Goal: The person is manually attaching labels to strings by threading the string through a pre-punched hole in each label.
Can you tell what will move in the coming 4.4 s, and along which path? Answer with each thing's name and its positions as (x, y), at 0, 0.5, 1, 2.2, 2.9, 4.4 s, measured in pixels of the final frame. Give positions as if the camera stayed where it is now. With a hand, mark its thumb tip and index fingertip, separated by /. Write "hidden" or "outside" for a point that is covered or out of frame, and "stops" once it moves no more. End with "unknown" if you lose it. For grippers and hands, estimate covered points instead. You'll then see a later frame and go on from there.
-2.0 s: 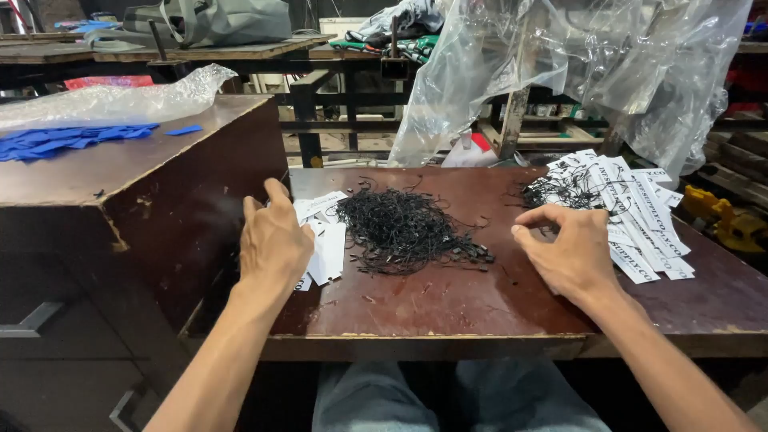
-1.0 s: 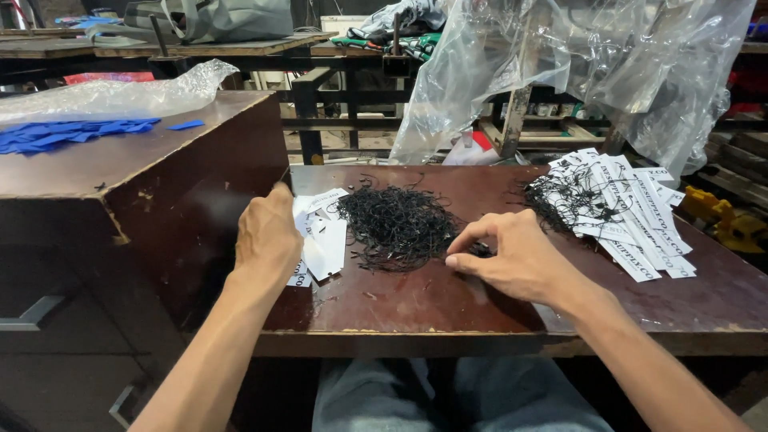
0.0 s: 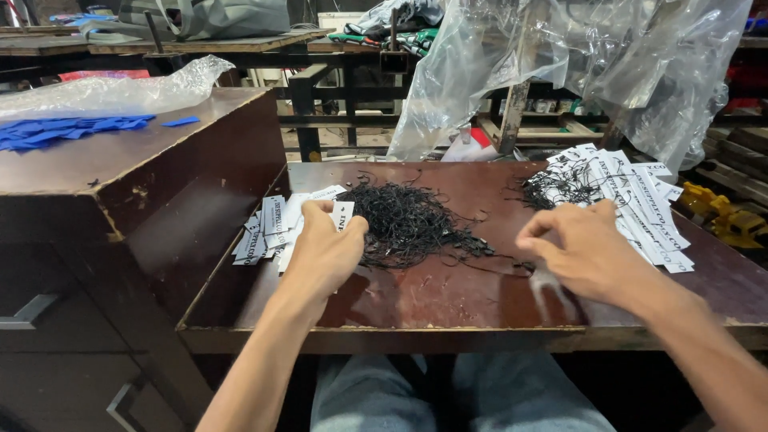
white printed hang tag: (340, 228) (351, 242) (375, 258) (386, 265) (413, 275) (421, 283)
thin black tag string: (516, 257) (478, 265) (493, 270) (460, 262) (440, 254) (433, 240)
left hand: (352, 225)/(333, 212) (365, 226)/(368, 237) (404, 240)/(368, 213) (401, 240)/(397, 224) (414, 246)/(411, 228) (421, 244)/(416, 238)
right hand: (517, 243)/(518, 252) (475, 264)/(480, 277) (499, 263)/(499, 271) (455, 260)/(459, 251) (439, 243)/(436, 245) (428, 240)/(427, 251)

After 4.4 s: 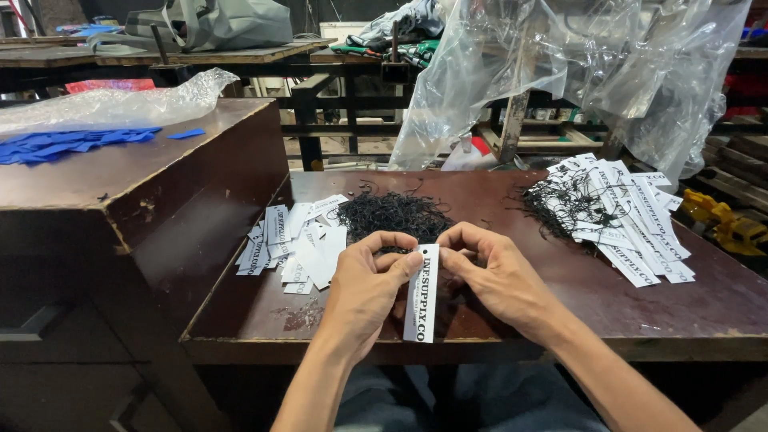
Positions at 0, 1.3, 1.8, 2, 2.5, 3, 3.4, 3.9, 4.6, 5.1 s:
white printed hang tag: (422, 293) (405, 289) (404, 278) (407, 274) (427, 254) (452, 247) (456, 246) (467, 244) (492, 223) (610, 178)
thin black tag string: (434, 250) (421, 248) (397, 241) (394, 237) (391, 235) (389, 228) (382, 226) (439, 222) hidden hidden
left hand: (422, 254)/(418, 248) (417, 249)/(416, 245) (398, 240)/(402, 242) (396, 236)/(400, 238) (384, 238)/(389, 238) (359, 235)/(359, 235) (334, 237)/(331, 228) (315, 239)/(310, 230) (340, 247)/(337, 245) (336, 254)/(341, 254)
right hand: (430, 250)/(428, 261) (432, 254)/(430, 248) (400, 299)/(430, 270) (399, 313)/(418, 263) (433, 287)/(435, 256) (457, 279)/(462, 245) (456, 277)/(469, 248) (471, 276)/(486, 251) (492, 256)/(502, 231) (605, 196)/(630, 184)

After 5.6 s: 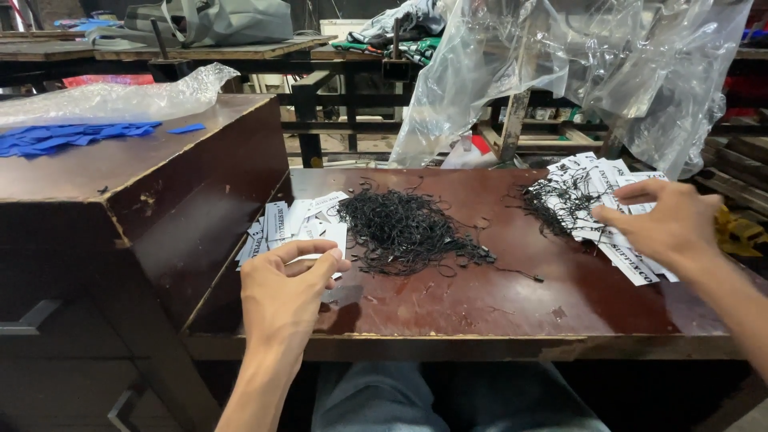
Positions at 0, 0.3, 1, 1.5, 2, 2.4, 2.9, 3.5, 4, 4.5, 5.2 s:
white printed hang tag: hidden hidden hidden hidden hidden hidden (295, 200) (390, 217) (391, 223) (412, 236) (419, 239)
thin black tag string: hidden hidden hidden (360, 258) (353, 254) (370, 245) (403, 238) (437, 235) (440, 236) (444, 228) (439, 236)
left hand: (337, 252)/(342, 253) (335, 253)/(341, 253) (335, 255)/(340, 257) (320, 245)/(323, 238) (296, 230)/(284, 220) (278, 227)/(281, 223) (280, 225)/(274, 218) (382, 232)/(386, 220) (368, 226)/(364, 207) (399, 238)/(395, 226) (424, 239)/(420, 236)
right hand: (591, 203)/(613, 199) (517, 229)/(522, 219) (363, 262)/(365, 259) (364, 259)/(366, 261) (357, 259)/(365, 263) (369, 240)/(372, 243) (407, 233)/(399, 233) (438, 236)/(440, 233) (441, 238)/(441, 235) (446, 231)/(446, 228) (441, 240)/(442, 233)

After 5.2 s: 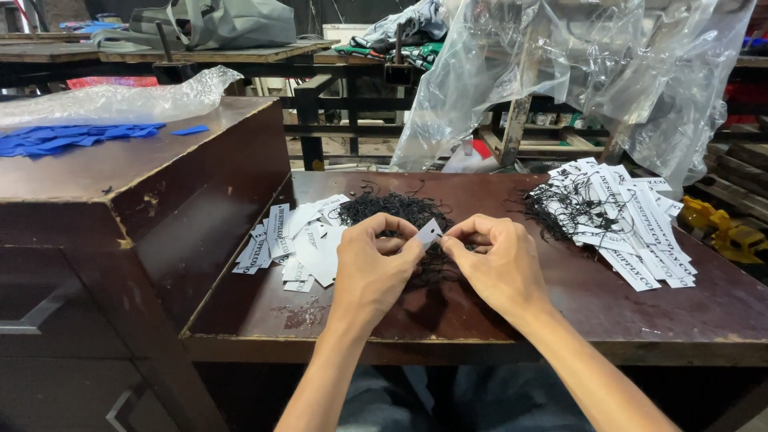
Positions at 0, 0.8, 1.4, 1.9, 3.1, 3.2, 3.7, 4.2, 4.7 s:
white printed hang tag: (420, 241) (422, 258) (423, 271) (425, 275) (428, 228) (431, 227) (437, 223) (445, 218) (454, 215)
thin black tag string: (440, 239) (438, 239) (434, 235) (420, 236) (392, 209) (392, 208) (386, 205) (417, 195) hidden
left hand: (425, 242)/(421, 238) (427, 242)/(433, 236) (425, 238)/(429, 230) (420, 235)/(417, 226) (380, 214)/(373, 213) (376, 213)/(370, 211) (351, 209)/(348, 207) (337, 210)/(335, 210) (323, 210)/(323, 211)
right hand: (442, 243)/(443, 236) (432, 243)/(436, 237) (430, 236)/(431, 238) (430, 239)/(425, 238) (427, 256)/(440, 226) (428, 255)/(441, 224) (431, 250)/(447, 225) (442, 242)/(455, 218) (449, 233)/(467, 212)

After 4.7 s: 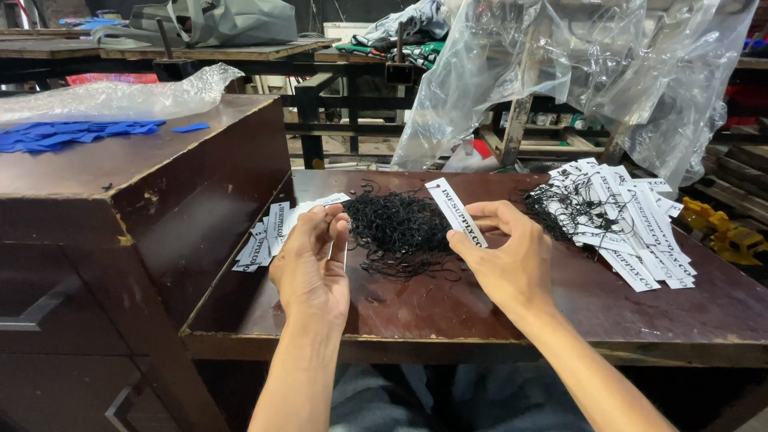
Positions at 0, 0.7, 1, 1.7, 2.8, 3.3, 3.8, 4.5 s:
white printed hang tag: (456, 215) (460, 211) (467, 205) (588, 168) (614, 195) hidden hidden hidden
thin black tag string: hidden hidden hidden hidden hidden hidden (360, 264) (421, 235)
left hand: (324, 209)/(324, 210) (315, 210)/(317, 216) (348, 211)/(352, 214) (399, 221)/(402, 224) (395, 227)/(401, 225) (341, 216)/(352, 221) (314, 217)/(327, 219) (317, 218)/(329, 218)
right hand: (450, 232)/(468, 212) (453, 231)/(470, 212) (459, 228)/(476, 209) (584, 187)/(603, 165) (476, 245)/(478, 237) (413, 272)/(413, 262) (378, 265)/(367, 267) (419, 237)/(418, 233)

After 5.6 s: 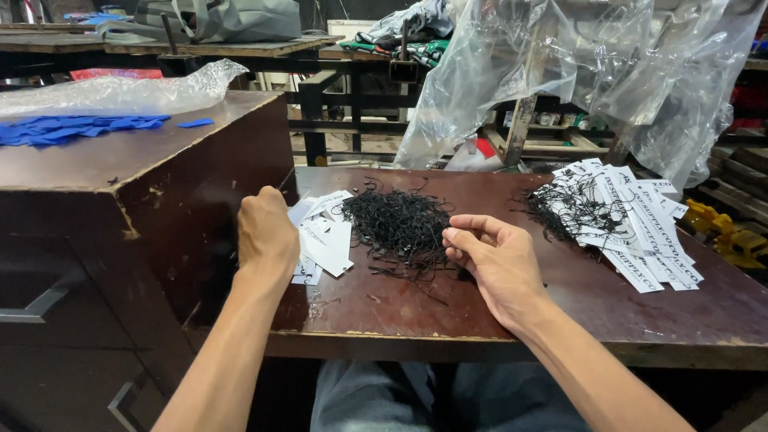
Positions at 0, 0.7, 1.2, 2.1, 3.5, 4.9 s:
white printed hang tag: (296, 212) (414, 237) (432, 238) (438, 236) (437, 266) (446, 229)
thin black tag string: (445, 236) (446, 235) (442, 232) (443, 232) (429, 227) (395, 217)
left hand: (273, 222)/(280, 225) (386, 254)/(388, 246) (434, 256)/(442, 234) (435, 233)/(447, 228) (429, 230)/(428, 223) (367, 228)/(368, 224)
right hand: (446, 232)/(449, 222) (443, 234)/(448, 222) (443, 237)/(445, 220) (437, 232)/(447, 220) (430, 231)/(443, 223) (444, 253)/(460, 227)

